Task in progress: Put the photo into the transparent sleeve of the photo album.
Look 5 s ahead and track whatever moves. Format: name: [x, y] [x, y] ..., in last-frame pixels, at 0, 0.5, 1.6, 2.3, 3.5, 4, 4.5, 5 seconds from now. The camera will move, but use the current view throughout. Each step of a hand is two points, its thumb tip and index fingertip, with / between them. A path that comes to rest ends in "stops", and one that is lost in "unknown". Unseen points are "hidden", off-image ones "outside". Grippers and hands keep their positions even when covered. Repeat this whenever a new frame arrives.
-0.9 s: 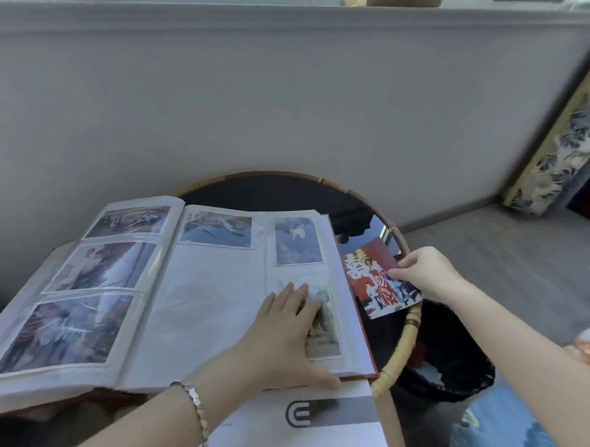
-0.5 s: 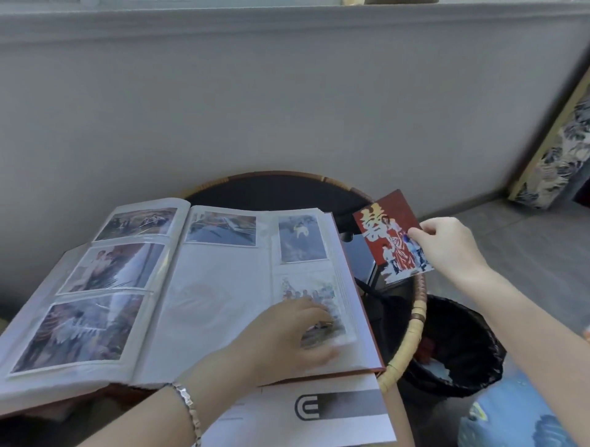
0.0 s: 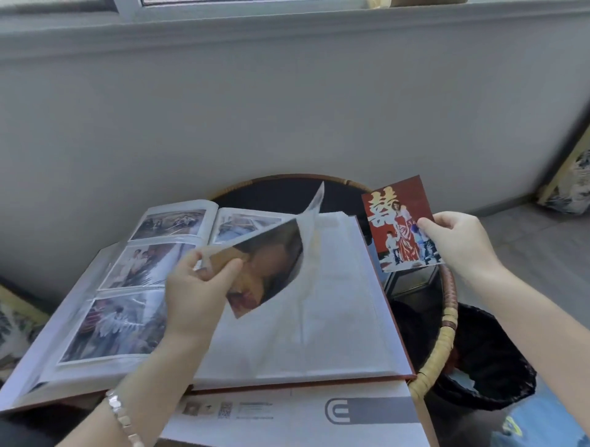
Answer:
red wedding photo: [402, 224] [321, 236] [256, 232] [253, 230] [276, 224] [285, 226] [291, 227] [297, 230]
left hand: [242, 257]/[233, 249] [223, 295]/[212, 258] [261, 243]/[265, 238] [258, 232]/[255, 249] [271, 224]/[271, 229] [277, 223]/[278, 227] [278, 229]/[280, 225] [277, 232]/[277, 234]
right hand: [416, 214]/[413, 226] [345, 225]/[344, 235] [308, 243]/[314, 237] [291, 251]/[305, 231] [307, 244]/[309, 252] [319, 251]/[314, 255] [321, 254]/[315, 255] [341, 257]/[343, 237]

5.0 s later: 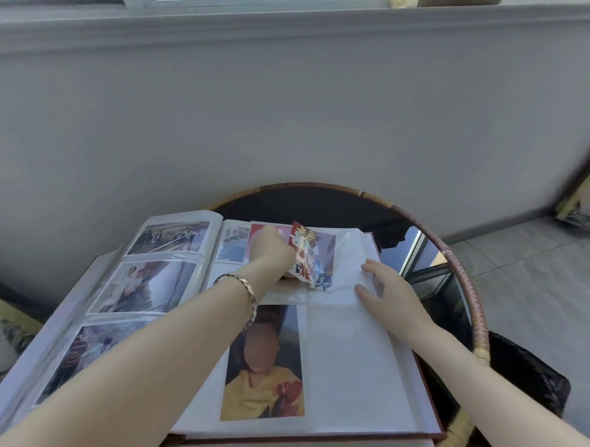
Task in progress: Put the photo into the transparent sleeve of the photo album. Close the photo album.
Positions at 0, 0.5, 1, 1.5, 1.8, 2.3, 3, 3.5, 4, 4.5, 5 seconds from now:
red wedding photo: [312, 257] [327, 260] [339, 261] [340, 260] [341, 260] [344, 263] [340, 272] [340, 272] hidden hidden hidden
photo album with transparent sleeves: [195, 312] [195, 312] [195, 312] [195, 312] [195, 312] [195, 312] [195, 312] [198, 317] [214, 298] [213, 303] [221, 327]
left hand: [286, 249]/[285, 252] [302, 254]/[296, 261] [313, 258]/[310, 269] [316, 262]/[308, 268] [319, 257]/[307, 261] [319, 264]/[312, 257] [257, 275]/[241, 258] [297, 288]/[319, 305] [78, 348]/outside [25, 387]/outside [157, 347]/[131, 260]
right hand: [356, 282]/[359, 259] [357, 284]/[359, 263] [356, 284]/[358, 264] [357, 285]/[357, 264] [357, 285]/[357, 264] [357, 286]/[359, 261] [316, 310]/[312, 289] [319, 309]/[337, 259] [118, 399]/[136, 316] [98, 432]/[105, 351] [134, 313]/[178, 222]

